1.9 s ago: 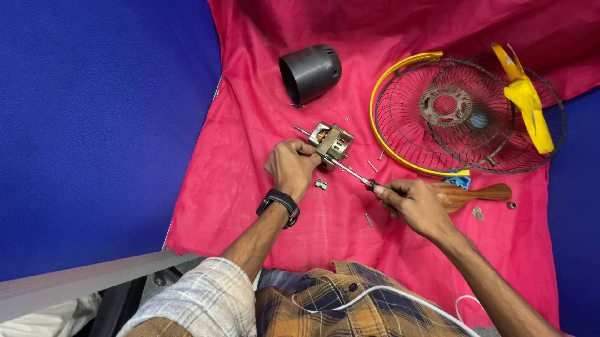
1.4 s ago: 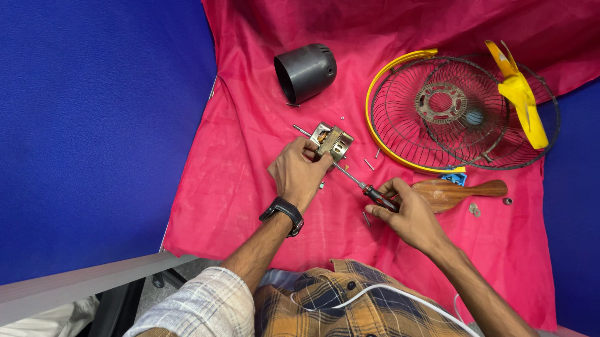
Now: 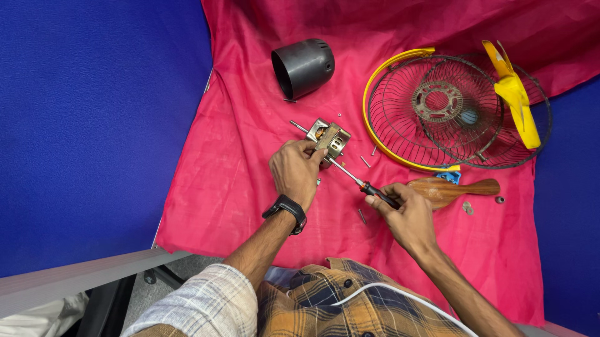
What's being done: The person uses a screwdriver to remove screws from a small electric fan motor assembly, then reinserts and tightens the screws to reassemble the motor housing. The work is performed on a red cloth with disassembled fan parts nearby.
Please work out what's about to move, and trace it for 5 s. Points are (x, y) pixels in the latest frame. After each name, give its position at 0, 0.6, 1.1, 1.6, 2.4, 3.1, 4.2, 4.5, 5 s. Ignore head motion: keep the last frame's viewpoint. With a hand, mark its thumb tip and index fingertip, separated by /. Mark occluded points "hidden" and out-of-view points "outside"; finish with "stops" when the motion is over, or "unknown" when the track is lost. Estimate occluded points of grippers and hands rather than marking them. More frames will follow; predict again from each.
right hand: (370, 199)/(380, 200) (367, 203)/(376, 214) (368, 205)/(383, 212) (373, 200)/(379, 203) (370, 203)/(387, 195) (375, 199)/(389, 190) (371, 198)/(380, 189) (368, 192)/(374, 187) (369, 191)/(368, 206)

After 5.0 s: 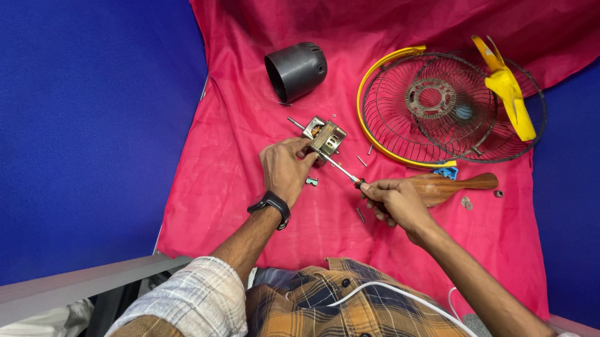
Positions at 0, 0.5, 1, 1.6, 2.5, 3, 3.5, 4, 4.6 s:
small metal fan motor: (324, 139) (324, 142) (327, 140) (309, 142) (324, 157) (320, 159) stops
black-handled screwdriver: (360, 184) (386, 176) (375, 181) (371, 171) (390, 199) stops
long silver screw: (361, 161) (361, 161) (361, 161) (361, 161) hidden hidden hidden (341, 164) hidden
left hand: (314, 154)/(308, 141) (312, 130)/(303, 112) (334, 158)/(331, 119) (325, 151)/(300, 109) (334, 178)/(323, 137) (328, 172)/(318, 138) (329, 172)/(316, 136) (325, 171)/(310, 129) (323, 165)/(310, 147)
right hand: (365, 186)/(364, 201) (379, 183)/(387, 195) (364, 186)/(379, 188) (361, 181)/(376, 175) (361, 161)/(363, 157) (364, 163)/(368, 161) (356, 158)/(360, 149) (343, 172)/(344, 165) (329, 145)/(329, 146)

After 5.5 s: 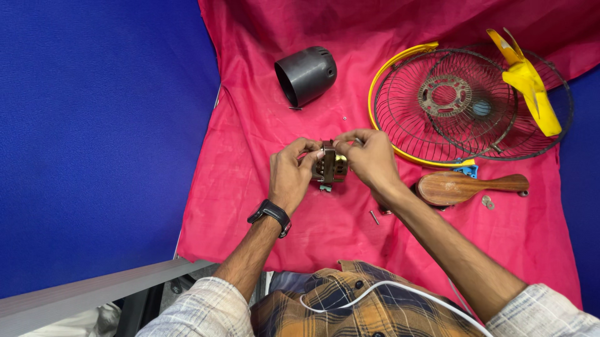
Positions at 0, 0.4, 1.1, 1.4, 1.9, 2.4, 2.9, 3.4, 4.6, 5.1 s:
small metal fan motor: (327, 165) (328, 155) (340, 162) (337, 162) (335, 162) (331, 159) (330, 159) (331, 157) (330, 159) (327, 161)
left hand: (317, 153)/(316, 149) (316, 149)/(313, 147) (340, 134)/(329, 132) (332, 132)/(326, 127) (331, 127)/(326, 129) (312, 140)/(308, 136) (319, 150)/(314, 137) stops
right hand: (337, 144)/(338, 142) (323, 175)/(338, 140) (325, 195)/(338, 156) (322, 192)/(337, 155) (322, 194)/(336, 158) (325, 190)/(341, 152) (324, 189)/(344, 153) (330, 187)/(345, 159) (328, 190)/(343, 158) (368, 166)/(354, 147)

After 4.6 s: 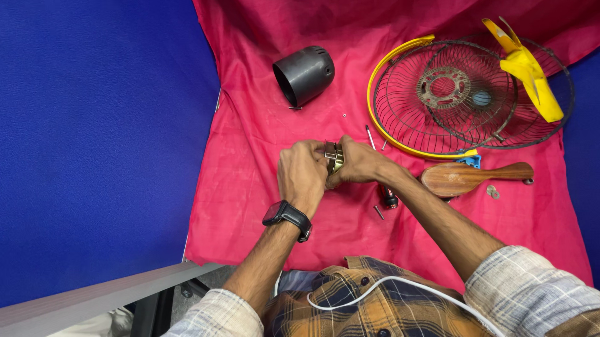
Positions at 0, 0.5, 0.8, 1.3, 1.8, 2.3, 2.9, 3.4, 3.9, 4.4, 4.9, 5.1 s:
long silver screw: hidden (360, 150) (340, 151) (331, 152) stops
right hand: (330, 189)/(344, 156) (369, 163)/(354, 143) (349, 155)/(352, 149) (343, 159)/(342, 147) (343, 159)/(336, 147) (344, 156)/(344, 140) (341, 155)/(341, 140) (338, 157)/(340, 138) (340, 155)/(343, 139) (338, 155)/(341, 141) (340, 148)/(339, 146) (338, 157)/(339, 147)

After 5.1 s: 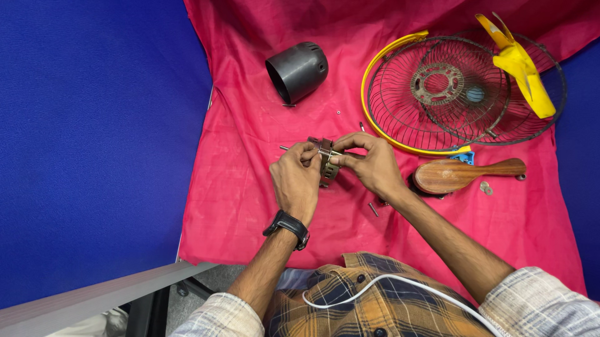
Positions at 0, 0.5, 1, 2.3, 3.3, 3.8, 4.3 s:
black-handled screwdriver: (362, 127) (362, 127) (373, 166) (390, 177) (387, 177) (386, 178) (384, 186)
right hand: (335, 159)/(336, 150) (335, 157)/(334, 151) (378, 174)/(405, 171) (397, 192)/(402, 173) (391, 192)/(396, 174) (391, 196)/(408, 181) (393, 188)/(393, 185)

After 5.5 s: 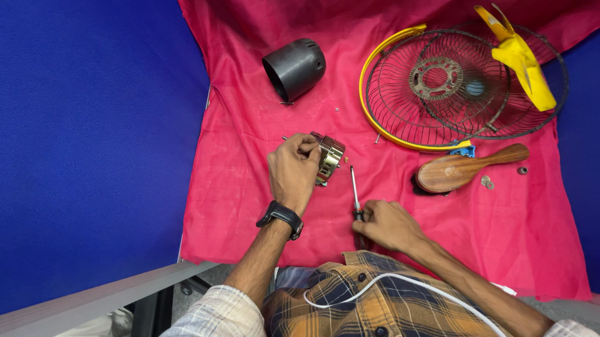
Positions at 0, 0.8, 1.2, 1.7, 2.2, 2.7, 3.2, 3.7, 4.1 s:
black-handled screwdriver: (358, 214) (380, 183) stops
right hand: (356, 226)/(371, 224) (384, 198)/(388, 179) (382, 197)/(386, 180) (385, 196)/(390, 182) (388, 186)/(386, 192) (377, 203)/(395, 184) (384, 198)/(393, 191) (388, 196)/(389, 189) (387, 192)/(385, 188)

